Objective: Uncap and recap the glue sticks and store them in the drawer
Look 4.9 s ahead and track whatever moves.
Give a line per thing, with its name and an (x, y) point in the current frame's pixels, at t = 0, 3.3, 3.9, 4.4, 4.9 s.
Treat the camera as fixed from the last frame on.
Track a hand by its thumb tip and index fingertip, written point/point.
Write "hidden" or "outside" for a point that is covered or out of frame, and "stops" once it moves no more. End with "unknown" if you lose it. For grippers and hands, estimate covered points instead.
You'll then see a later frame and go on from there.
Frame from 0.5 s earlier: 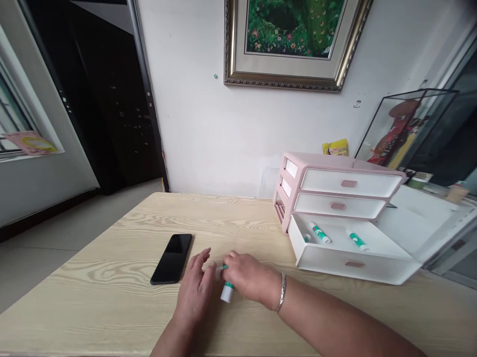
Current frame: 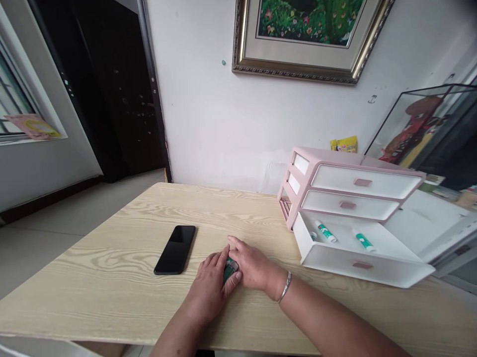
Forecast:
green and white glue stick: hidden hidden hidden (285, 254) (230, 250)
green and white glue stick: hidden hidden hidden (301, 271) (239, 265)
green and white glue stick: hidden hidden (311, 224) (294, 246) (239, 244)
left hand: (238, 273)/(231, 248) (207, 252)/(208, 255) (214, 254)/(213, 256) (234, 275)/(229, 255) (223, 269)/(218, 248)
right hand: (235, 272)/(227, 259) (293, 216)/(295, 210) (317, 232)/(310, 220) (290, 275)/(284, 253) (228, 263)/(231, 249)

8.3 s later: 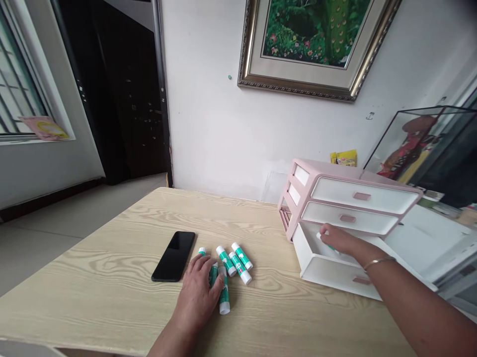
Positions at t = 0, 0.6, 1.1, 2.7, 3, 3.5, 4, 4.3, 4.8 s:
green and white glue stick: (201, 254) (201, 254) (201, 254) (201, 254) (201, 254) (201, 254) (201, 254) (207, 264) (203, 263)
green and white glue stick: (328, 243) (243, 291) stops
white drawer with pink handle: (358, 266) (358, 266) (358, 266) (334, 241) (337, 241) stops
left hand: (219, 272)/(218, 261) (216, 266)/(214, 261) (218, 270)/(215, 265) (212, 271)/(213, 266) (215, 268)/(212, 261) (202, 266)/(205, 257) (202, 273)/(203, 262) (203, 272)/(203, 264) (205, 269)/(201, 260)
right hand: (322, 231)/(325, 232) (246, 300)/(236, 288) (281, 287)/(282, 270) (314, 239)/(335, 234) (309, 252)/(324, 239) (267, 303)/(266, 282) (249, 311)/(245, 292) stops

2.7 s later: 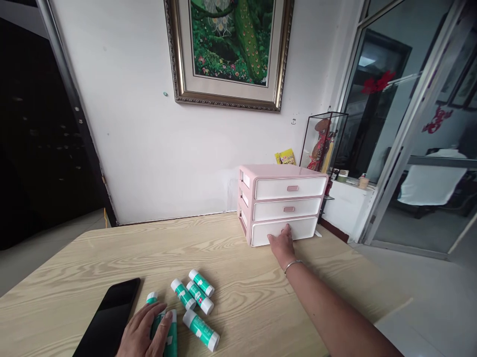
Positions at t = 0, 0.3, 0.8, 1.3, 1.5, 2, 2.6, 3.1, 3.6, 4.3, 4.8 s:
green and white glue stick: (151, 301) (151, 301) (151, 301) (151, 301) (156, 307) (152, 308) (145, 317) outside outside outside outside
left hand: (167, 318)/(170, 309) (171, 312)/(169, 303) (150, 319)/(154, 304) (151, 327)/(153, 312) (152, 326)/(153, 315) (156, 320)/(151, 310) (140, 332)/(149, 315) outside outside outside outside
right hand: (271, 235)/(286, 223) (269, 248)/(278, 232) (233, 324)/(230, 301) (214, 346)/(207, 325) (213, 345)/(206, 324) (215, 342)/(208, 326) (221, 335)/(215, 321) outside outside outside outside

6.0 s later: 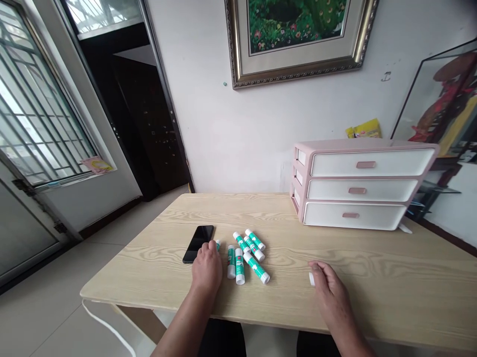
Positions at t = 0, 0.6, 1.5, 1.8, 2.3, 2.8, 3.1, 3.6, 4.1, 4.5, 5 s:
green and white glue stick: (231, 261) (231, 261) (229, 282) (230, 285) (228, 287) (234, 287) (249, 311) (262, 351) (234, 309) (223, 266) (223, 253)
white glue stick cap: (312, 279) (309, 272) (306, 267) (303, 268) (310, 243) (308, 245) stops
white glue stick cap: hidden hidden (235, 288) (237, 287) (236, 284) (240, 278) (259, 302) (299, 275) (330, 254) (327, 249) (323, 245)
left hand: (213, 252)/(215, 250) (229, 253)/(225, 257) (219, 282)/(227, 277) (221, 292)/(231, 282) (226, 291)/(229, 281) (237, 294)/(236, 287) (259, 324)/(260, 306) outside (236, 315)/(242, 311) (222, 272)/(220, 257) (219, 257)/(220, 256)
right hand: (313, 264)/(308, 266) (312, 263)/(309, 264) (307, 262)/(306, 261) (306, 262)/(306, 258) (306, 243)/(305, 235) (295, 247)/(291, 246) (255, 294)/(251, 290) (267, 321)/(252, 315) (334, 247)/(328, 243) (326, 235)/(331, 231) (321, 242)/(325, 241)

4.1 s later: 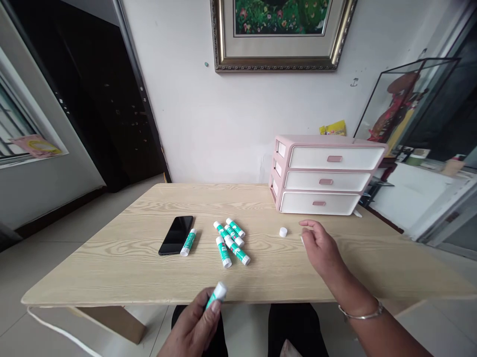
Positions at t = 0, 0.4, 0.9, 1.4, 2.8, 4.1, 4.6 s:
green and white glue stick: (215, 297) (204, 257) (203, 244) (199, 243) (195, 248) stops
green and white glue stick: (224, 252) (224, 252) (224, 252) (224, 252) (238, 276) (230, 313) (208, 248)
white glue stick cap: (303, 238) (299, 234) (296, 231) (293, 233) stops
white glue stick cap: hidden hidden hidden hidden (243, 269) (317, 252) (310, 235)
left hand: (217, 302)/(223, 297) (202, 263)/(201, 249) (200, 249)/(200, 248) (201, 247)/(198, 247) (234, 287)/(238, 281) (232, 309)/(233, 307) (205, 256)/(207, 243)
right hand: (306, 232)/(301, 229) (299, 222)/(303, 219) (295, 229)/(298, 228) (293, 230)/(295, 231) (259, 261)/(252, 268) (315, 242)/(309, 239) (311, 232)/(314, 228)

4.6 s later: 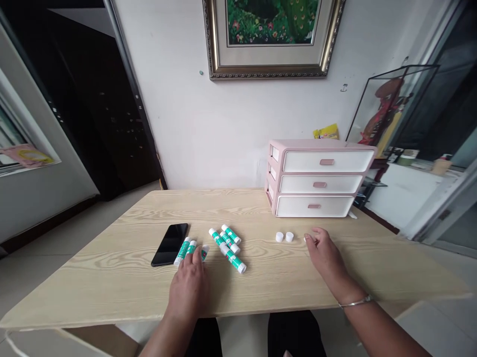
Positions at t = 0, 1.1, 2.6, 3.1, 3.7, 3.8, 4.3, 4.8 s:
green and white glue stick: (233, 259) (235, 259) (245, 319) (226, 330) (214, 261) (213, 261) (207, 255) (206, 251)
white glue stick cap: (306, 238) (296, 238) stops
white glue stick cap: hidden hidden hidden (307, 265) (311, 239) (308, 239) (304, 239) (304, 240)
left hand: (200, 263)/(202, 249) (237, 266)/(238, 254) (250, 327)/(251, 315) (231, 330)/(233, 329) (211, 270)/(210, 255) (211, 269)/(211, 255) (209, 266)/(208, 259) (215, 257)/(215, 254)
right hand: (308, 234)/(310, 230) (302, 238)/(301, 228) (245, 292)/(240, 302) (303, 252)/(296, 248) (309, 240)/(308, 232) (306, 240)/(304, 232) stops

